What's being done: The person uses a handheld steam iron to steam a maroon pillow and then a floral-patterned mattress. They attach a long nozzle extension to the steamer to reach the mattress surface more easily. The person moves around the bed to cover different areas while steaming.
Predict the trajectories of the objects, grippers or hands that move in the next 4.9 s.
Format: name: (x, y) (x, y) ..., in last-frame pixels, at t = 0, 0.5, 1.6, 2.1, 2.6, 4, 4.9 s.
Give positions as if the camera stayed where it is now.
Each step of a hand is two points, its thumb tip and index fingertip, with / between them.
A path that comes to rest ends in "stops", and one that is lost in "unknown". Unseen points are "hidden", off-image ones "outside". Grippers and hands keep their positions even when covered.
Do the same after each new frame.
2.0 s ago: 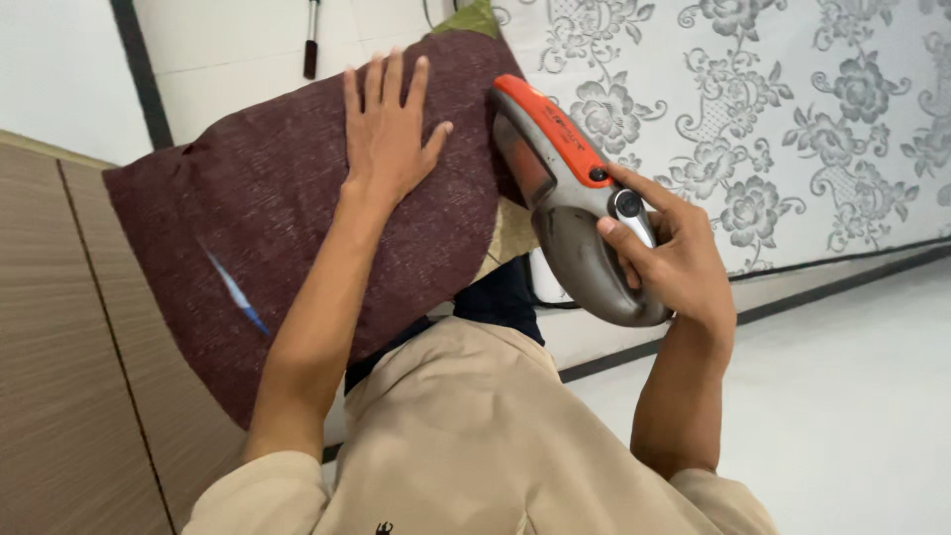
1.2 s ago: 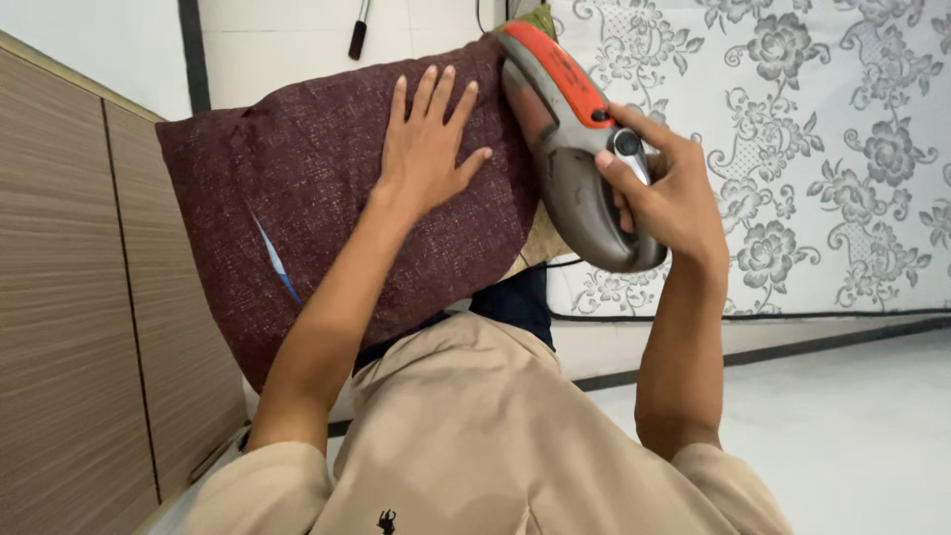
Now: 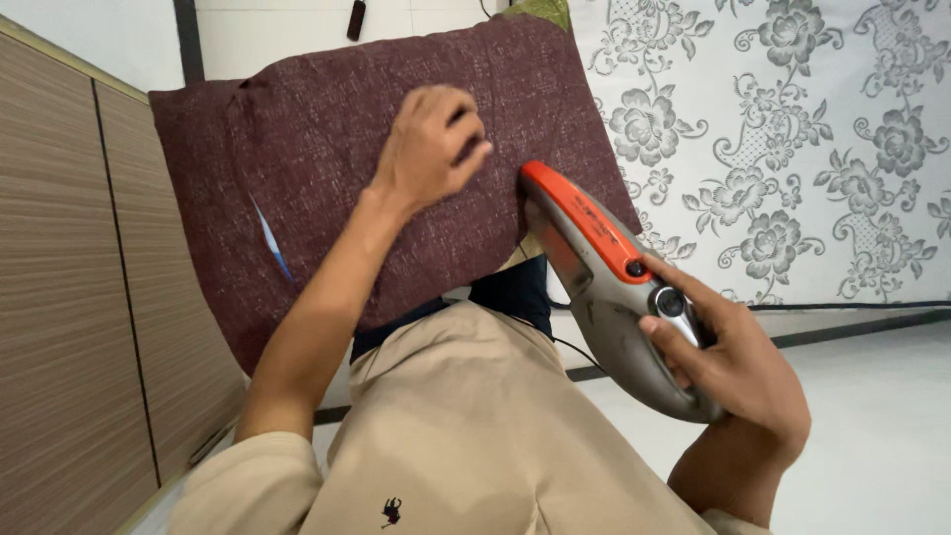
orange and grey handheld steamer: (612, 291) (611, 269) (591, 173) (591, 180) (581, 204) (578, 246) (471, 195)
maroon pillow: (379, 186) (380, 181) (396, 193) (391, 201) (400, 207) (408, 196) (398, 202)
left hand: (491, 153)/(476, 134) (507, 242)/(502, 237) (555, 258)/(549, 256) (476, 153)/(469, 79) (467, 150)/(459, 81) (439, 205)/(400, 98) (437, 244)/(320, 133)
right hand: (644, 324)/(641, 257) (646, 293)/(646, 236) (624, 196)/(633, 140) (614, 235)/(627, 161) (615, 240)/(618, 188) (652, 281)/(644, 246) (539, 209)/(514, 157)

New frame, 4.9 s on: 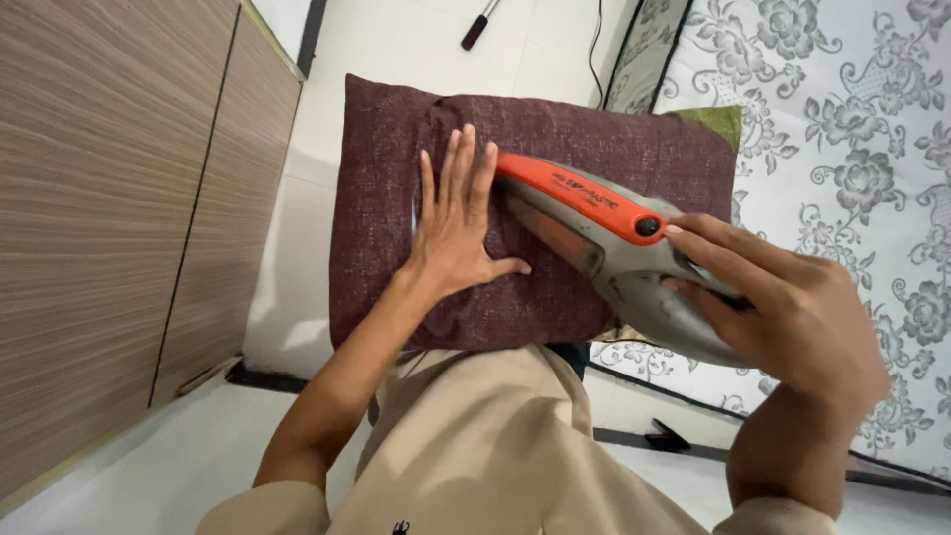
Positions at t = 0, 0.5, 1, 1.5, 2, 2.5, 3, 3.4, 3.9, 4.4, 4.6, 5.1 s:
orange and grey handheld steamer: (617, 250) (564, 211) (635, 256) (684, 309) (691, 358) (670, 358) (631, 307) (579, 252) (547, 222) (599, 260) (632, 284) (703, 355)
maroon pillow: (520, 226) (526, 228) (519, 229) (529, 226) (540, 219) (542, 221) (551, 220) (551, 223) (551, 229) (550, 233) (556, 235) (542, 237)
left hand: (533, 275)/(483, 144) (523, 259)/(452, 128) (492, 177)/(438, 91) (469, 146)/(477, 134) (494, 123)/(506, 111) (494, 163)/(482, 107) (475, 185)/(443, 110) (454, 184)/(402, 114) (435, 174)/(413, 125) (466, 176)/(444, 115) (487, 188)/(462, 110) (524, 180)/(544, 140)
right hand: (678, 285)/(679, 233) (608, 239)/(597, 190) (682, 295)/(680, 248) (730, 354)/(735, 305) (760, 420)/(753, 369) (736, 436)/(730, 393) (710, 368)/(695, 337) (641, 296)/(633, 267) (598, 262)/(593, 225) (662, 311)/(646, 271) (691, 339)/(678, 293) (750, 408)/(757, 366)

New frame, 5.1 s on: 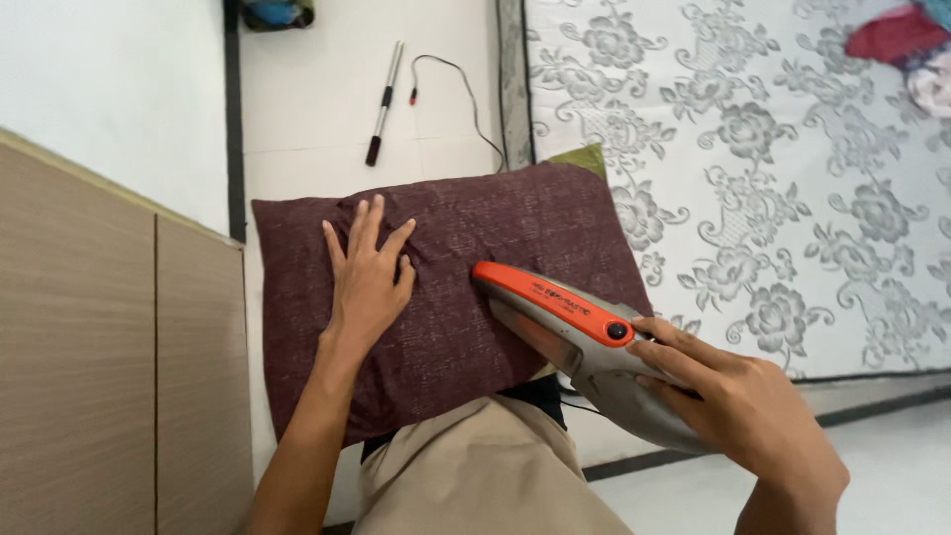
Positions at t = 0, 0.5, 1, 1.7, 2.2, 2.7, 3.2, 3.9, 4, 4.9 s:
orange and grey handheld steamer: (591, 349) (627, 373) (602, 380) (562, 346) (530, 324) (579, 339) (659, 352) (789, 376) (829, 392) (771, 370)
maroon pillow: (443, 300) (450, 295) (443, 301) (441, 301) (450, 300) (446, 302) (442, 293) (493, 307) (493, 319) (524, 313)
left hand: (406, 261)/(408, 223) (447, 254)/(438, 213) (445, 261)/(435, 220) (437, 259)/(435, 231) (434, 253)/(442, 236) (459, 263)/(469, 249) (517, 235)/(484, 222) (567, 299)/(567, 270) (576, 318)/(574, 297) (649, 333)/(639, 315)
right hand: (652, 381)/(634, 341) (675, 419)/(670, 369) (645, 422)/(641, 379) (607, 395)/(605, 373) (566, 369)/(562, 332) (601, 385)/(622, 320) (662, 383)/(694, 348) (779, 415)/(826, 401) (811, 427)/(866, 422) (759, 403)/(799, 388)

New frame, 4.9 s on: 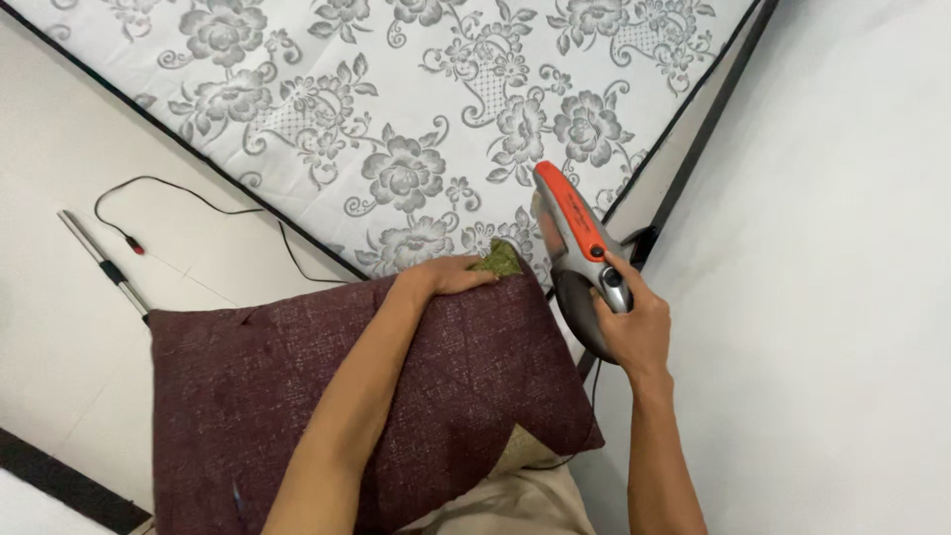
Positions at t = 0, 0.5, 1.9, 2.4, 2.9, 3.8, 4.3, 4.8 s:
orange and grey handheld steamer: (578, 256) (527, 218) (464, 197) (416, 179) (411, 193) (440, 201) (409, 187) (403, 173)
maroon pillow: (364, 409) (367, 356) (320, 316) stops
left hand: (493, 281)/(480, 260) (485, 232)/(474, 225) (428, 239)/(415, 210) (424, 241)/(406, 208) (421, 241)/(407, 217) (417, 229)/(404, 187) (411, 226)/(390, 184) (421, 220)/(385, 176)
right hand: (594, 292)/(608, 252) (545, 243)/(545, 205) (481, 221)/(479, 185) (440, 199)/(427, 164) (443, 209)/(423, 177) (469, 218)/(451, 185) (425, 197)/(411, 173) (423, 178)/(399, 138)

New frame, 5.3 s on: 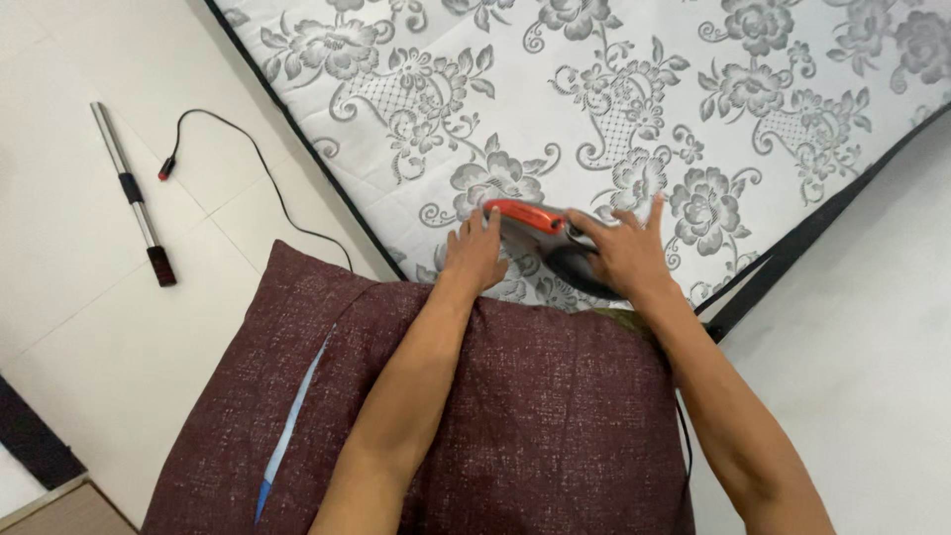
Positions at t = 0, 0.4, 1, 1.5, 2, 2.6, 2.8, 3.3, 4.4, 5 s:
orange and grey handheld steamer: (551, 242) (594, 276) (561, 248) (502, 213) (542, 237) (598, 276) (593, 272) (525, 239) (541, 259) (572, 300)
left hand: (504, 267)/(492, 208) (508, 270)/(499, 216) (509, 269)/(499, 213) (505, 259)/(476, 196) (502, 261)/(488, 200) (507, 267)/(497, 209) (508, 267)/(498, 210) (500, 264)/(486, 207) (518, 270)/(511, 219) (474, 282)/(462, 235)
right hand: (588, 255)/(570, 212) (638, 304)/(625, 256) (579, 265)/(571, 231) (528, 224)/(516, 193) (569, 253)/(553, 221) (645, 313)/(625, 271) (632, 305)/(617, 265) (558, 251)/(541, 219) (562, 276)/(546, 240) (611, 323)/(590, 284)

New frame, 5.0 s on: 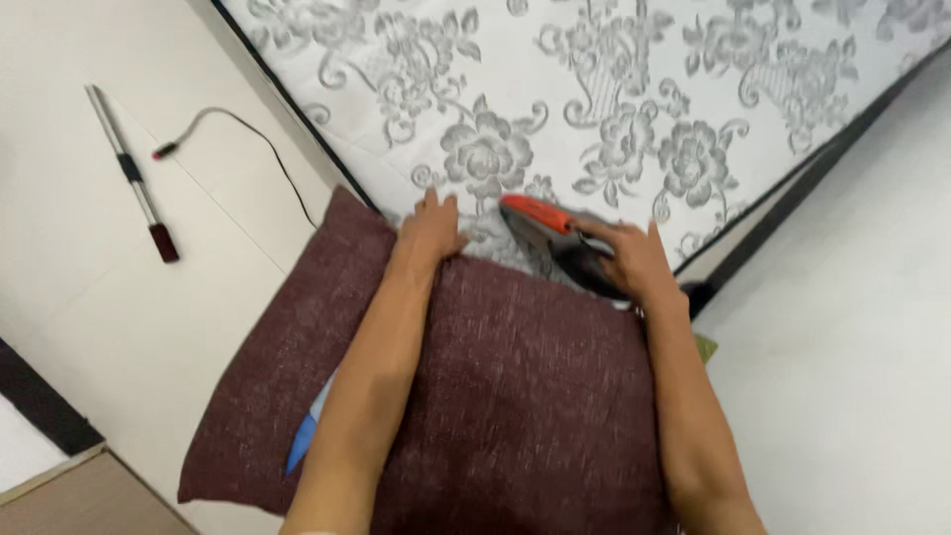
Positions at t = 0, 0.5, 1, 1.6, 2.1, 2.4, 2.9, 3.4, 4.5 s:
orange and grey handheld steamer: (560, 241) (511, 184) (478, 166) (550, 222) (530, 202) (513, 185) (467, 161) (507, 187) (519, 193)
left hand: (465, 230)/(451, 186) (464, 218)/(456, 161) (463, 218)/(449, 162) (478, 206)/(455, 153) (472, 207)/(456, 158) (467, 209)/(451, 160) (462, 217)/(444, 165) (472, 213)/(454, 161) (471, 216)/(455, 164)
right hand: (599, 260)/(577, 223) (538, 193)/(521, 158) (505, 187)/(490, 151) (583, 232)/(563, 194) (564, 218)/(547, 178) (546, 203)/(526, 165) (497, 183)/(478, 143) (542, 205)/(523, 166) (548, 204)/(533, 166)

